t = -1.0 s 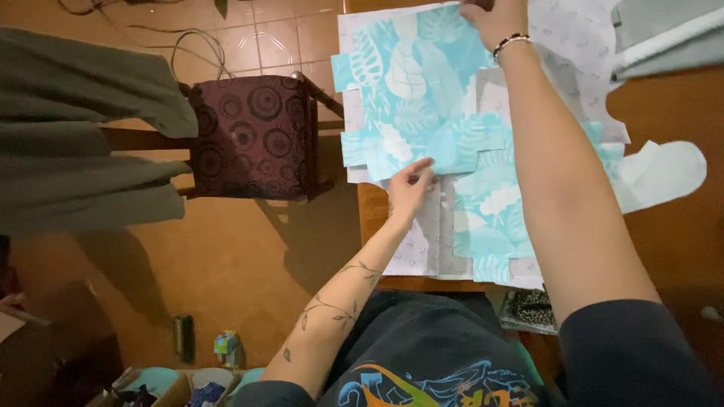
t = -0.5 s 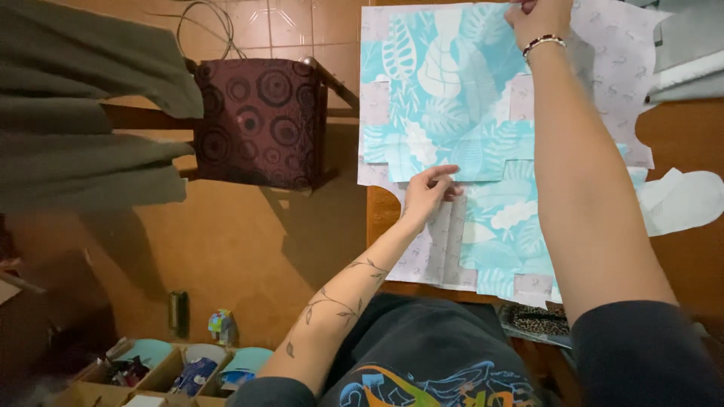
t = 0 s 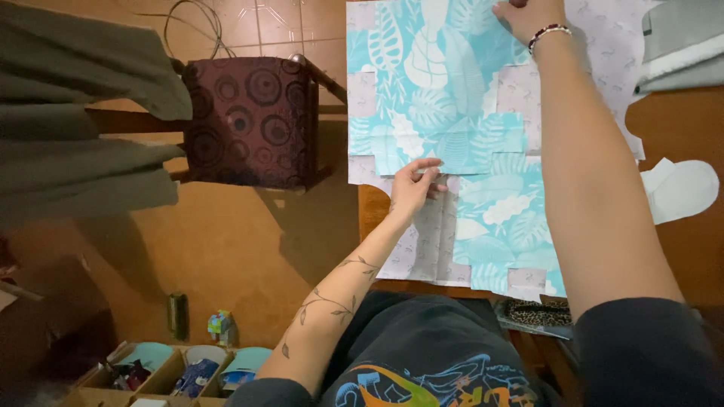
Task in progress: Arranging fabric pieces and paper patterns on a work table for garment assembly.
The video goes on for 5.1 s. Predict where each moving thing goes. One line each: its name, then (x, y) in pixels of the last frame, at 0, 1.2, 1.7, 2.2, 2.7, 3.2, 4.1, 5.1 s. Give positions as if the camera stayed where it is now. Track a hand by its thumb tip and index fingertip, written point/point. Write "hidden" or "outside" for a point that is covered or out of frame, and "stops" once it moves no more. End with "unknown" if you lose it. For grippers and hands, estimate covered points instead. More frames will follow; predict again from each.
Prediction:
turquoise leaf-print fabric piece: (432, 88) (534, 75) (583, 140) (490, 218) (494, 229) (639, 282) outside outside
left hand: (435, 167)/(442, 162) (438, 89)/(445, 66) (448, 147)/(446, 120) (403, 228)/(401, 208) (412, 229)/(412, 212) (508, 236)/(519, 223) outside outside
right hand: (499, 9)/(522, 15) (583, 123)/(593, 120) (633, 167)/(640, 164) (541, 232)/(544, 224) (539, 223)/(543, 216) (661, 269)/(659, 258) outside outside

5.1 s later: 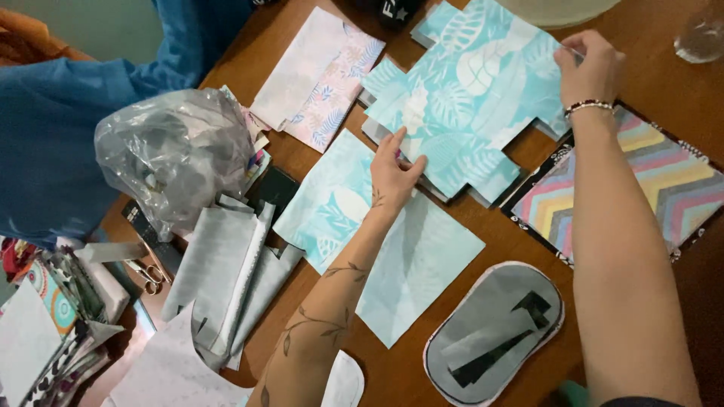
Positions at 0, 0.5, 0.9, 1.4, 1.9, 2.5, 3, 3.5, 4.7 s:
turquoise leaf-print fabric piece: (466, 96) (453, 110) (358, 240) hidden hidden hidden hidden hidden hidden
pale lilac patterned fabric sheet: (175, 373) (175, 373) (175, 373) outside outside (224, 380) (229, 386) (235, 382) (235, 382)
folded gray fabric: (226, 277) (226, 277) (226, 277) (226, 277) (226, 277) (226, 277) (226, 277) (242, 275) (212, 348)
left hand: (422, 157)/(405, 129) (408, 222)/(380, 180) outside outside outside outside outside outside outside
right hand: (559, 55)/(562, 48) (453, 110)/(464, 86) outside/(287, 393) outside outside (271, 395)/(253, 364) (277, 363)/(286, 348) (233, 355)/(218, 333) outside

